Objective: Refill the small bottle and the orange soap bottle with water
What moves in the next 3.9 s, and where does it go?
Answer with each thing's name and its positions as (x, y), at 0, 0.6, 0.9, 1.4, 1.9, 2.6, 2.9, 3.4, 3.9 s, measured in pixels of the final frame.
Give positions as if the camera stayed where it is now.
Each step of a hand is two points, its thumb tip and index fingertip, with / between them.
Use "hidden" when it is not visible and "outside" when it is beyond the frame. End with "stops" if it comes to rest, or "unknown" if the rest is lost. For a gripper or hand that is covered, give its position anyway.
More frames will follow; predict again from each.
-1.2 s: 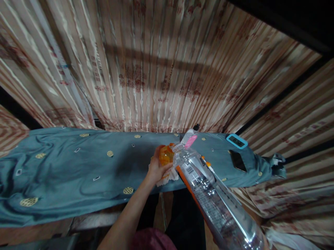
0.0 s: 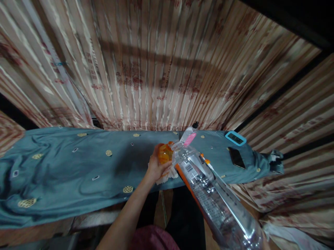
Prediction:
right hand: (234, 208)/(224, 208) (234, 206)/(223, 208) (234, 206)/(223, 207) (232, 230)/(235, 213) (229, 208)/(221, 203) (235, 204)/(225, 201) (236, 207)/(227, 200) (235, 204)/(227, 197) (237, 205)/(229, 197)

